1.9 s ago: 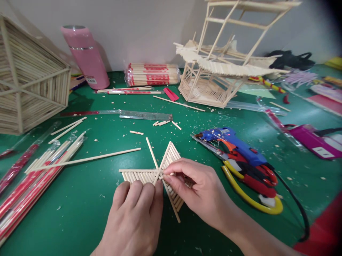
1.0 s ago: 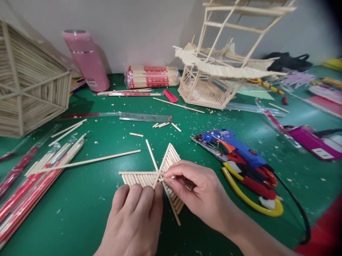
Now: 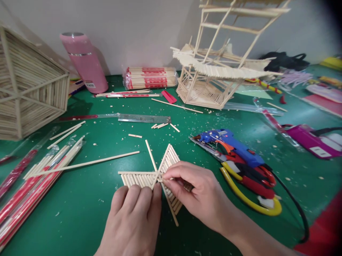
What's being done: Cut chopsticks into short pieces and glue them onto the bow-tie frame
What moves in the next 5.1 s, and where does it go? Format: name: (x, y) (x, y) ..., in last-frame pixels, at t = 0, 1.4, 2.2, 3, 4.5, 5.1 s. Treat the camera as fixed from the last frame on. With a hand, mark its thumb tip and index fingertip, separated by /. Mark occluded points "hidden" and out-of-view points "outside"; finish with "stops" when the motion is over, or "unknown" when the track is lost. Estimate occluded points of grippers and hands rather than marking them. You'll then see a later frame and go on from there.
left hand: (151, 204)/(160, 187) (151, 206)/(161, 186) (154, 205)/(158, 194) (152, 198)/(158, 190) (154, 199)/(158, 193) (153, 203)/(161, 184)
right hand: (169, 180)/(163, 184) (169, 177)/(163, 180) (168, 178)/(162, 179) (172, 180)/(164, 183) (168, 176)/(159, 178) (169, 177)/(161, 178)

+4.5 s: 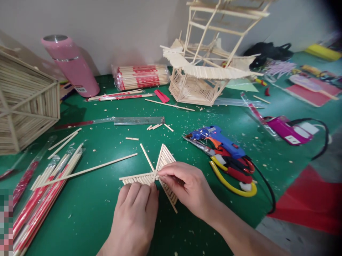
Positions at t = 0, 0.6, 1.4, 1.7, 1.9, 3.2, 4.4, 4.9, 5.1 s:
left hand: (154, 195)/(157, 189) (153, 198)/(160, 182) (154, 197)/(159, 181) (154, 197)/(159, 181) (154, 198)/(160, 182) (153, 197)/(158, 183) (151, 201)/(159, 185) stops

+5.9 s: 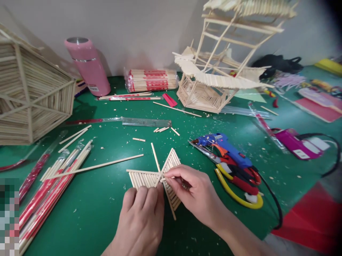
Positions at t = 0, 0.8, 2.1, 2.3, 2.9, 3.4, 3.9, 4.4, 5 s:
left hand: (154, 204)/(162, 187) (154, 204)/(162, 185) (157, 192)/(161, 187) (157, 194)/(161, 184) (156, 195)/(161, 184) stops

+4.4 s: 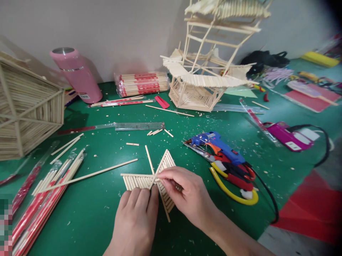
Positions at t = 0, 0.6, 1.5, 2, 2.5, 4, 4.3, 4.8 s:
short chopstick piece: (159, 178) (157, 182) (159, 181) (159, 182) (157, 182) (167, 174) (168, 173) (178, 163)
left hand: (152, 200)/(156, 187) (153, 201)/(156, 188) (153, 201)/(157, 187) (152, 201)/(156, 187) (153, 201)/(156, 187) (152, 200)/(156, 186) (151, 201)/(157, 186) (150, 198)/(147, 183)
right hand: (166, 180)/(157, 180) (165, 181)/(154, 183) (167, 181)/(157, 185) (168, 181)/(157, 184) (166, 182)/(155, 185) (166, 174)/(159, 176) (167, 174)/(161, 176) (178, 165)/(172, 166)

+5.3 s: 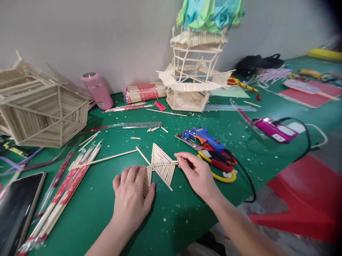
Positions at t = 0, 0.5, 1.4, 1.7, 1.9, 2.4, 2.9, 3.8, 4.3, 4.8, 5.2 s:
short chopstick piece: (178, 159) (162, 159) (158, 160) (158, 160) (158, 160) (158, 160) (158, 161) (158, 161) (158, 161) (164, 163) (166, 168)
left hand: (149, 180)/(146, 167) (150, 170)/(151, 168) (153, 172)/(153, 168) (153, 173)/(154, 168) (152, 173)/(154, 168) (153, 173)/(154, 167) (152, 173)/(154, 167) (153, 172)/(154, 167) (152, 174)/(154, 168) (150, 173)/(151, 169) (149, 172)/(152, 169)
right hand: (179, 158)/(174, 157) (167, 161)/(160, 158) (164, 161)/(158, 158) (164, 161)/(158, 158) (165, 162)/(159, 158) (165, 161)/(159, 158) (165, 161)/(158, 158) (164, 161)/(158, 158) (165, 161)/(158, 159) (164, 163)/(161, 166) (163, 168)/(163, 173)

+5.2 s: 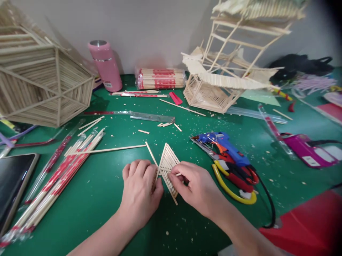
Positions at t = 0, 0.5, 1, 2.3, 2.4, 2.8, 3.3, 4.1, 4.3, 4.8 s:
short chopstick piece: (176, 175) (161, 175) (161, 175) (161, 173) (162, 173) (162, 172) (161, 172) (162, 172) (171, 165) hidden
left hand: (155, 176)/(159, 172) (155, 177)/(158, 175) (155, 176)/(157, 178) (156, 176)/(158, 178) (156, 176)/(158, 177) (156, 177)/(159, 178) (156, 177)/(159, 178) (157, 174)/(158, 177) (157, 175)/(159, 175) (149, 189)/(154, 184)
right hand: (173, 174)/(172, 180) (164, 175)/(165, 181) (164, 173)/(166, 181) (165, 174)/(170, 182) (165, 174)/(170, 182) (166, 174)/(169, 181) (165, 174)/(169, 181) (165, 174)/(170, 181) (169, 168)/(170, 174) (208, 163)/(208, 180)

